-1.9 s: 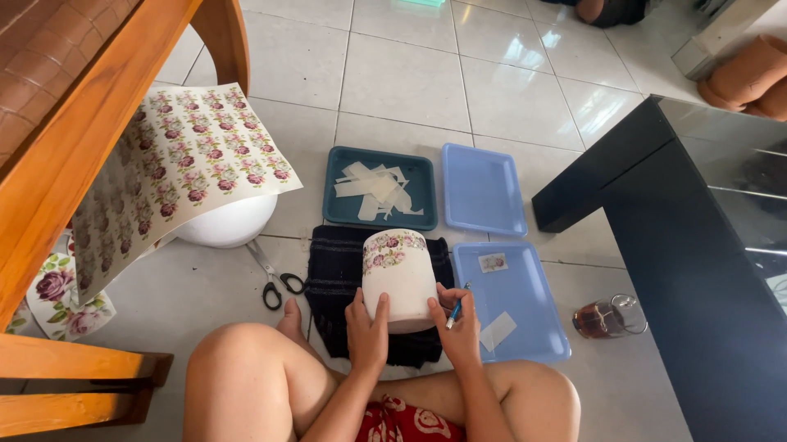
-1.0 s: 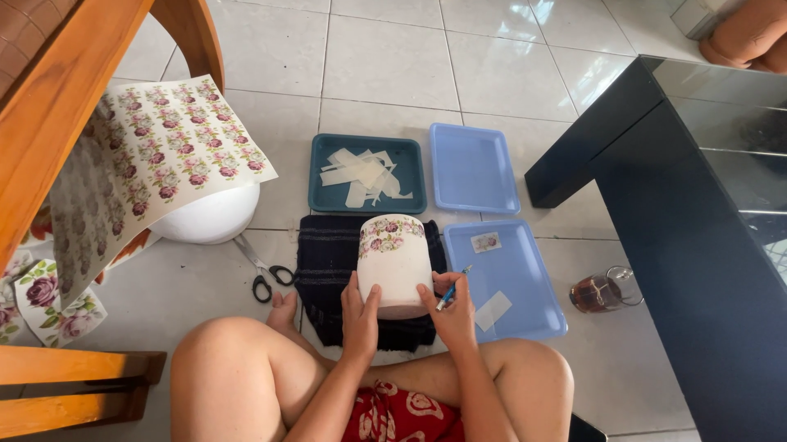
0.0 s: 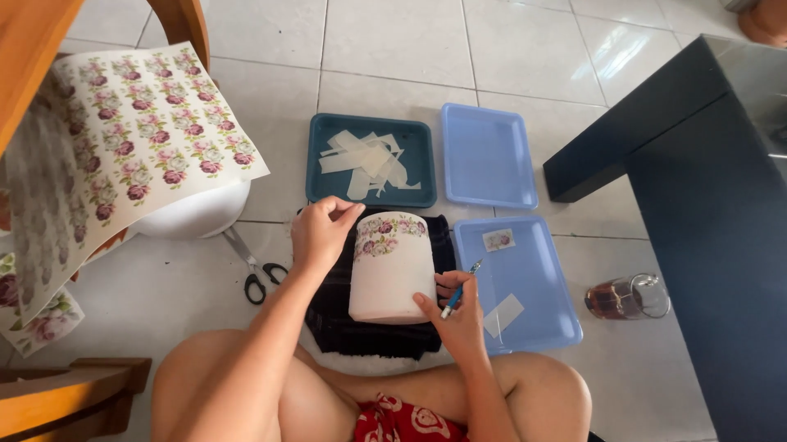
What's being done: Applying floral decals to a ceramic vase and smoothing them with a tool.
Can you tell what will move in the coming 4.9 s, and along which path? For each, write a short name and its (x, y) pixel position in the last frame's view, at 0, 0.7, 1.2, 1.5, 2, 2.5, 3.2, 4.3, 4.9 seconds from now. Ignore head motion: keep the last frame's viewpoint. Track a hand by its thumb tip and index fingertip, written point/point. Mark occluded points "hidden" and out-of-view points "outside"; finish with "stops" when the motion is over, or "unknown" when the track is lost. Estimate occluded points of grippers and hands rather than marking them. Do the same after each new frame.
blue craft knife: (457, 293) (453, 283) (450, 283) (450, 282) (449, 282) (457, 280) (422, 277) stops
left hand: (361, 210)/(358, 212) (380, 213)/(381, 213) (382, 214)/(379, 212) (382, 213)/(380, 206) (380, 212)/(383, 219) (384, 238)/(389, 221) (395, 258)/(390, 218) stops
right hand: (417, 293)/(445, 277) (428, 279)/(439, 269) (424, 279)/(435, 271) (424, 279)/(435, 270) (424, 278)/(435, 269) (430, 274)/(441, 260) (392, 280)/(403, 259) (394, 289)/(403, 265) (395, 288)/(403, 264)

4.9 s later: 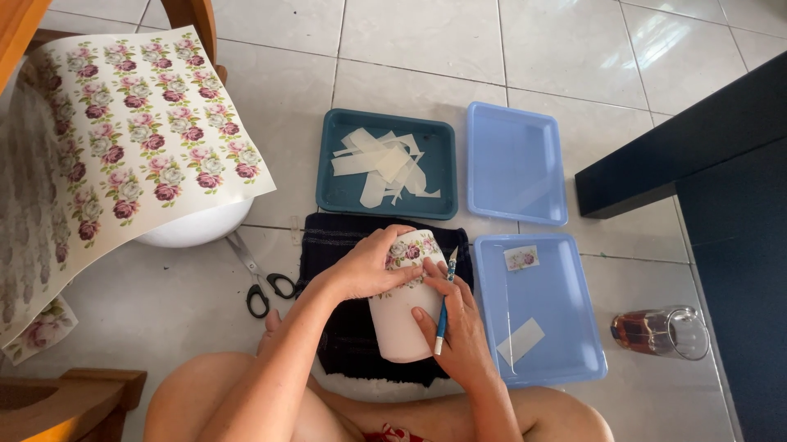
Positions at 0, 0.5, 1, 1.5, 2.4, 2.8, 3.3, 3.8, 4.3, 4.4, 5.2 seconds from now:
white ceramic vase with floral band: (408, 296) (408, 295) (408, 294) (408, 294) (410, 294) (415, 300) (438, 328) (432, 339) (421, 316) (420, 314) (404, 316)
blue craft knife: (444, 306) (444, 304) (445, 302) (445, 302) (446, 306) (483, 311) (508, 372) (500, 399) (502, 379) (500, 377) (475, 308)
left hand: (414, 275)/(407, 233) (416, 277)/(409, 233) (414, 280)/(410, 231) (416, 281)/(407, 230) (409, 273)/(404, 228) (396, 253)/(411, 242) (427, 313)/(450, 279) (421, 318)/(443, 287) (397, 269)/(407, 254) (395, 261)/(404, 247) (382, 260)/(390, 251)
right hand: (415, 312)/(425, 286) (415, 312)/(425, 284) (415, 312)/(425, 284) (415, 310)/(426, 284) (414, 312)/(428, 285) (464, 298)/(471, 282) (487, 331)/(496, 318) (478, 343)/(491, 332) (480, 334)/(484, 325) (476, 334)/(479, 324) (482, 317)/(463, 299)

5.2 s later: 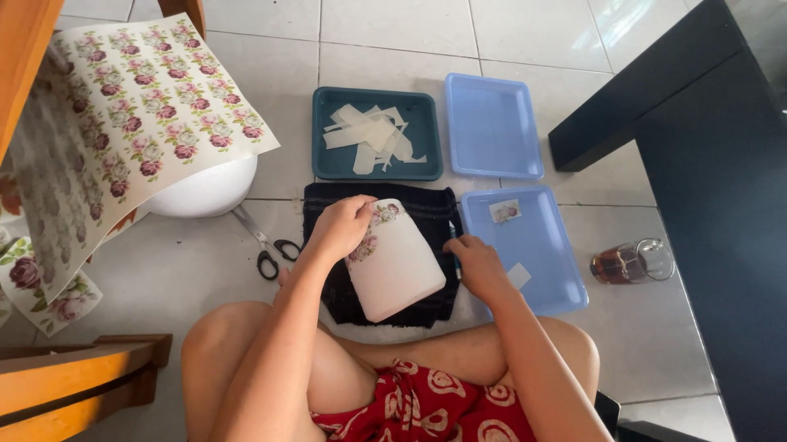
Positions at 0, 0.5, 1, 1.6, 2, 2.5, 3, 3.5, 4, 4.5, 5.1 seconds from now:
white ceramic vase with floral band: (392, 260) (384, 263) (385, 260) (384, 260) (382, 262) stops
blue craft knife: (455, 247) (429, 246) stops
small rose decal: (505, 211) (505, 211) (496, 222) (491, 221) (491, 223) (491, 222) (494, 194) (494, 194) (494, 194) (494, 194) (480, 201)
left hand: (367, 209)/(375, 204) (377, 208)/(385, 210) (382, 210)/(392, 210) (382, 210)/(391, 211) (376, 205)/(388, 207) (378, 208)/(382, 208) (358, 210)/(364, 209) (358, 212)/(365, 211) (358, 210)/(365, 210) (365, 209)/(371, 210) (367, 211)/(372, 212)
right hand: (466, 265)/(447, 250) (520, 219)/(524, 223) (501, 224)/(512, 219) (498, 229)/(503, 221) (498, 230)/(506, 220) (498, 229)/(504, 222) (433, 257)/(419, 235) (431, 255)/(412, 232) (475, 227)/(466, 217) (502, 239)/(506, 245) (492, 235)/(495, 237)

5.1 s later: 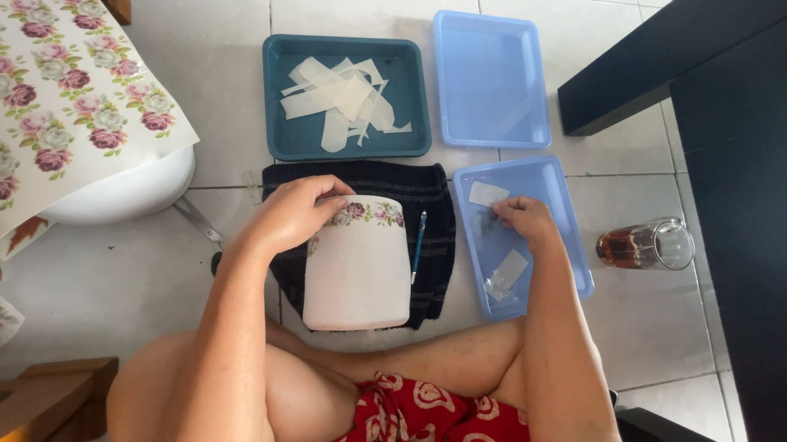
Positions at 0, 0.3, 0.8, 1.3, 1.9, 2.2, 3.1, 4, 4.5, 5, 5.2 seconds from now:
white ceramic vase with floral band: (358, 263) (358, 265) (363, 263) (363, 261) (366, 260) (367, 258) (366, 259) (374, 262) stops
small rose decal: (494, 215) (484, 220) hidden hidden hidden hidden hidden (349, 185) (350, 193) (267, 194) (243, 185)
left hand: (343, 204)/(351, 201) (348, 204)/(355, 196) (359, 211)/(360, 201) (370, 252)/(363, 190) (374, 201)/(374, 184) (369, 197)/(372, 184) (365, 199)/(368, 189) (371, 233)/(365, 202) (360, 214)/(371, 195) stops
right hand: (495, 209)/(498, 210) (509, 204)/(515, 206) (411, 230)/(411, 226) (501, 227)/(513, 231) (376, 240)/(398, 225) (366, 263)/(377, 232) (360, 285)/(374, 240) (410, 266)/(406, 239) (403, 272)/(402, 241) (399, 270)/(395, 243) (409, 264)/(408, 239)

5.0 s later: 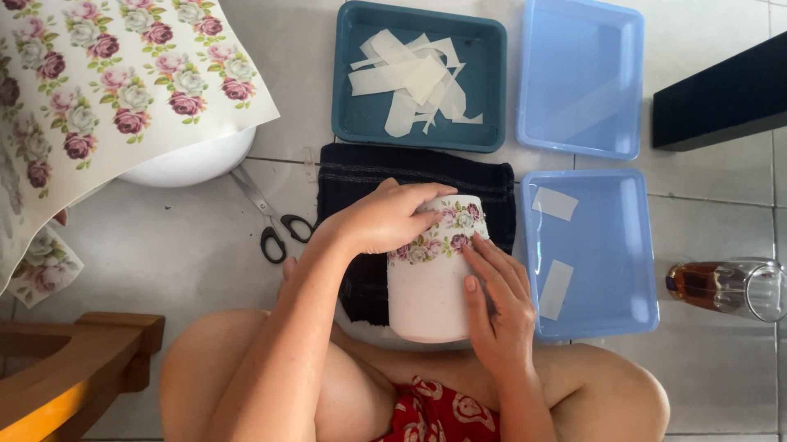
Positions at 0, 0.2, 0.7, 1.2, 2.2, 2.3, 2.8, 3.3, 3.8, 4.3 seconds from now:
white ceramic vase with floral band: (437, 269) (436, 269) (434, 268) (438, 268) (432, 267) (434, 267) (426, 271) (417, 265) (421, 264) (425, 262)
blue craft knife: (494, 225) (494, 225) (494, 225) (494, 225) (494, 225) (494, 225) (495, 232) (496, 237) (543, 267) (515, 254)
left hand: (430, 213)/(448, 191) (426, 217)/(447, 192) (433, 241)/(442, 196) (434, 240)/(444, 196) (430, 243)/(419, 202) (430, 243)/(419, 201) (423, 222)/(420, 199) (431, 221)/(409, 196) (431, 241)/(414, 196) (434, 234)/(421, 195)
right hand: (466, 280)/(465, 251) (477, 276)/(479, 249) (470, 276)/(470, 254) (474, 274)/(479, 250) (478, 268)/(471, 240) (492, 257)/(478, 235) (474, 257)/(477, 244) (503, 253)/(492, 242) (535, 246)/(537, 238) (516, 238)/(497, 233)

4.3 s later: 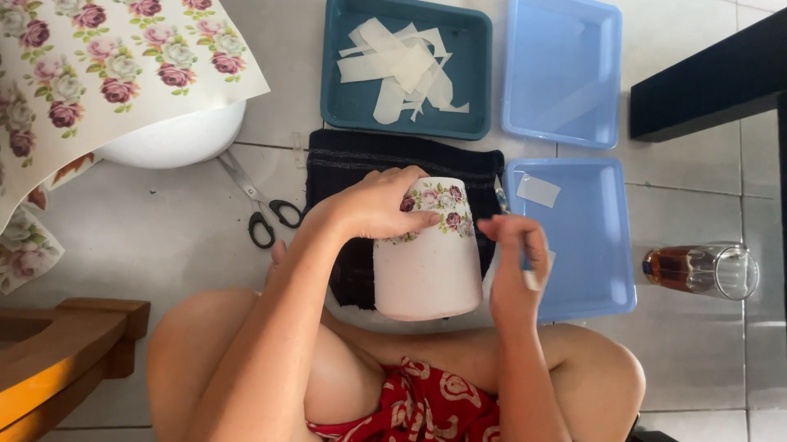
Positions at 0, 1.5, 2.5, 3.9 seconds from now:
blue craft knife: (518, 239) (517, 229) (509, 272) (521, 224)
right hand: (518, 225)/(498, 220) (478, 229)/(481, 226) (479, 249)/(482, 254) (491, 227)/(520, 218)

